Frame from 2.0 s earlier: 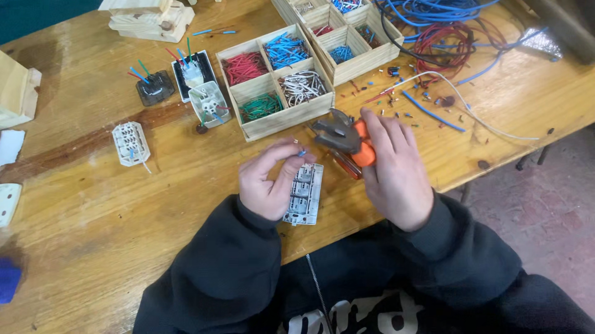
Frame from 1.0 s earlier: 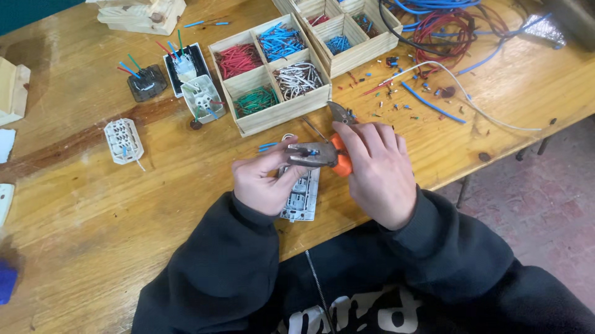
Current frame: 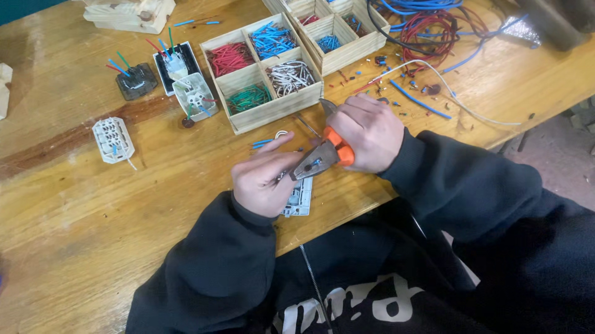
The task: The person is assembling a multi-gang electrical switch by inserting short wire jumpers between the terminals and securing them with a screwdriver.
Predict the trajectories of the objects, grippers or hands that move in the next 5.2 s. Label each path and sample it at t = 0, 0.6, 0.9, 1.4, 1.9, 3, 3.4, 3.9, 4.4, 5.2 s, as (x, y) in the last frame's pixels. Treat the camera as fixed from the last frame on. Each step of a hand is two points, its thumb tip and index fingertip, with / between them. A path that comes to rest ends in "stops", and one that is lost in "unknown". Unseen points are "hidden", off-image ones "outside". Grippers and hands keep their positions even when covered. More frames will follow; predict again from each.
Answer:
combination pliers with orange and black handles: (337, 148) (354, 87) (372, 88) (379, 99) (379, 99) (373, 106) stops
orange-handled cutting shears: (329, 108) (329, 108) (329, 108) (329, 108) (329, 108) (356, 105) (320, 125) (312, 121) (311, 145) (310, 156)
short blue wire piece: (303, 168) (310, 155) (306, 148) (301, 145) (287, 135) (260, 116) (243, 116) (249, 118) (263, 122) (282, 130)
left hand: (308, 163)/(310, 163) (311, 160)/(313, 156) (309, 153)/(310, 150) (303, 149)/(306, 144) (295, 141)/(294, 135) (252, 127)/(259, 113) (245, 123)/(264, 122) (244, 124)/(264, 128) (260, 129)/(276, 123) (273, 138)/(281, 136)
right hand: (325, 140)/(329, 130) (340, 89)/(333, 72) (359, 102)/(369, 86) (357, 106)/(387, 109) (355, 116)/(388, 100) (353, 134)/(359, 103) (341, 146)/(323, 109) (350, 133)/(327, 90) (332, 167)/(326, 109) (304, 158)/(300, 127)

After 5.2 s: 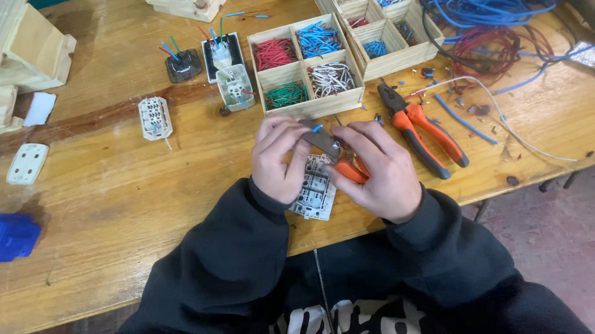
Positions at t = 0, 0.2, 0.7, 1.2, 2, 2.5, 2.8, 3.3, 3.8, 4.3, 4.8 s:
orange-handled cutting shears: (343, 161) (344, 160) (345, 162) (346, 157) (360, 170) (351, 158) (363, 170) (359, 161) (368, 172) (365, 161) (358, 165)
short blue wire piece: (314, 130) (315, 130) (316, 137) (317, 131) (324, 163) (318, 141) (327, 167) (320, 148) (319, 192) (321, 170) (313, 158)
left hand: (305, 137)/(313, 135) (308, 137)/(315, 139) (313, 142)/(314, 141) (310, 138)/(317, 140) (315, 162)/(324, 180) (310, 145)/(313, 147) (320, 165)/(330, 173) (324, 159)/(322, 153) (324, 177)/(328, 195) (322, 167)/(331, 174) (320, 162)/(314, 159)
right hand: (333, 161)/(333, 129) (331, 163)/(335, 129) (337, 165)/(335, 132) (338, 161)/(335, 133) (338, 160)/(333, 145) (340, 147)/(338, 130) (351, 154)/(339, 142) (355, 144)/(342, 132) (358, 152)/(340, 147) (362, 143)/(346, 135) (355, 147)/(341, 140)

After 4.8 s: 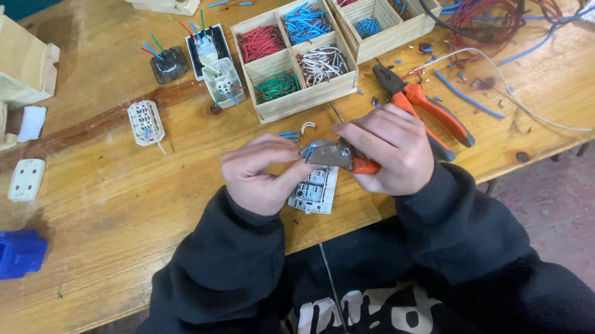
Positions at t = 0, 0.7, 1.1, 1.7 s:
orange-handled cutting shears: (356, 158) (368, 164) (364, 155) (371, 161)
short blue wire piece: (308, 154) (321, 175) (314, 151) (323, 162)
left hand: (315, 158)/(309, 156) (323, 172)/(335, 179) (319, 155)/(320, 159) (325, 178)/(333, 177)
right hand: (351, 139)/(336, 133) (364, 149)/(347, 142) (360, 143)/(350, 129) (364, 155)/(349, 138)

